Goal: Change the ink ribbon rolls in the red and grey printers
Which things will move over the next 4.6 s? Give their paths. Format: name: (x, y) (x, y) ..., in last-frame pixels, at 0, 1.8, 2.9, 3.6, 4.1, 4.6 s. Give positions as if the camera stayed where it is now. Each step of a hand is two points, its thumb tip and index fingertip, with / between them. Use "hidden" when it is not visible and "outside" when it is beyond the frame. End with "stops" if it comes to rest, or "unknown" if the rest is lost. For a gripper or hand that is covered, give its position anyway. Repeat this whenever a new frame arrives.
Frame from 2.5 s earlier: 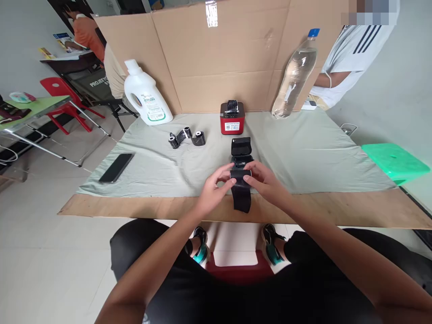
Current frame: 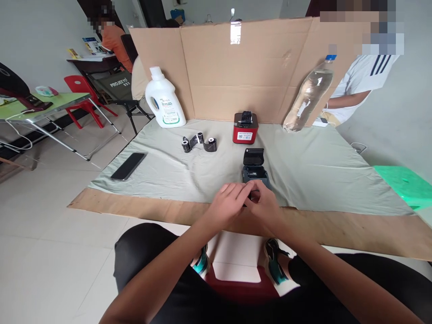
black ink ribbon roll: (252, 194) (217, 138) stops
black ink ribbon roll: (211, 145) (217, 150) (255, 191) (254, 175) hidden hidden
left hand: (241, 200)/(252, 184) (248, 203)/(248, 181) (250, 193)/(249, 185) (253, 207)/(260, 197) (251, 205)/(265, 197) (256, 210)/(267, 193)
right hand: (242, 197)/(246, 190) (216, 150)/(214, 149) (258, 193)/(254, 187) (258, 171)/(256, 169) (263, 160)/(258, 157) (261, 174)/(258, 157)

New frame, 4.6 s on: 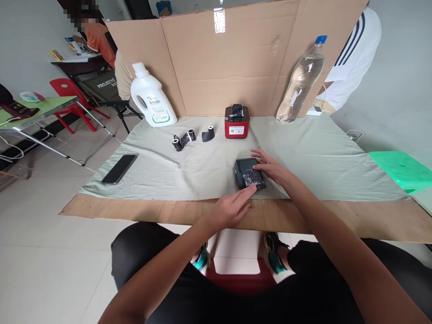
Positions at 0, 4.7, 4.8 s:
grey portable printer: (248, 173) (267, 132) (267, 132)
left hand: (248, 204)/(257, 186) (214, 119)/(214, 120) (220, 119)/(222, 119)
right hand: (253, 167)/(250, 151) (259, 108)/(262, 100) (248, 119)/(253, 110)

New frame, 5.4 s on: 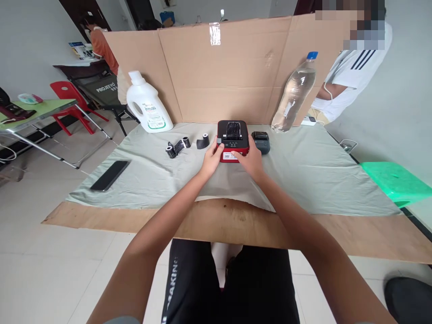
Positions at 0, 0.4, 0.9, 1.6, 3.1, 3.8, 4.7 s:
red and black printer: (232, 141) (233, 169) (237, 176) (237, 175) (235, 181) stops
right hand: (232, 152)/(243, 133) (234, 183)/(248, 159) (237, 193)/(253, 169) (235, 196)/(255, 169) (239, 194)/(250, 171) (244, 191)/(255, 167) (241, 196)/(248, 170)

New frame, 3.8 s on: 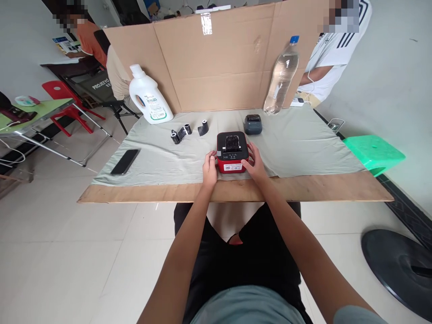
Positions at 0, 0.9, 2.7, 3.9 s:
black ink ribbon roll: hidden hidden (231, 152) (214, 148)
left hand: (212, 155)/(215, 152) (219, 161)/(222, 153) (226, 158)/(223, 146) (214, 149)/(212, 143)
right hand: (241, 160)/(249, 142) (238, 164)/(243, 144) (230, 148)/(231, 147) (217, 145)/(214, 139)

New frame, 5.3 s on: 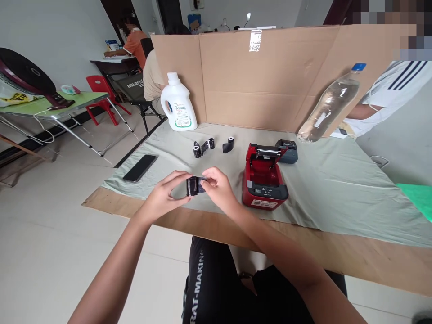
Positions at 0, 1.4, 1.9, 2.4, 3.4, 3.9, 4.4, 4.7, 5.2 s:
black ink ribbon roll: (229, 145) (229, 145) (229, 147) (202, 140) (257, 158) (270, 176) (261, 179) (262, 183) (262, 186)
black ink ribbon roll: (194, 186) (249, 141) stops
left hand: (192, 195)/(195, 175) (243, 129)/(243, 133) (228, 148)/(233, 145) (206, 142)/(199, 144) (257, 177)/(257, 189) (268, 209)/(267, 189) (266, 214)/(272, 197) (253, 209)/(267, 197) (256, 210)/(267, 203)

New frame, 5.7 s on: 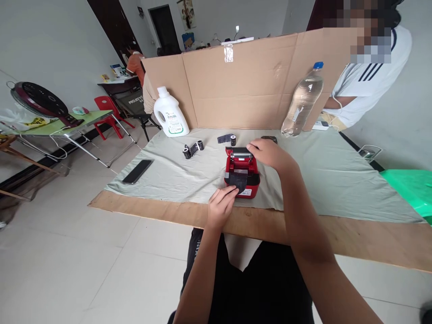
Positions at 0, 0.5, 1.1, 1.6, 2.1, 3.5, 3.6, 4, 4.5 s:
grey portable printer: (270, 140) (270, 140) (270, 140) (270, 140) (270, 140) (250, 180) stops
red and black printer: (242, 173) (240, 174) (241, 174) (248, 130) (249, 132) stops
left hand: (232, 194)/(240, 189) (229, 190)/(217, 173) (233, 186)/(226, 169) (246, 140)/(241, 126) (245, 138)/(241, 129) (236, 182)/(242, 176) (236, 182)/(242, 176) (234, 177)/(242, 173) (235, 178)/(243, 167)
right hand: (248, 147)/(251, 158) (250, 168)/(244, 169) (245, 191)/(250, 171) (252, 146)/(259, 130) (253, 142)/(260, 131) (252, 168)/(250, 164) (254, 167)/(250, 164) (258, 165)/(256, 162) (270, 159)/(263, 161)

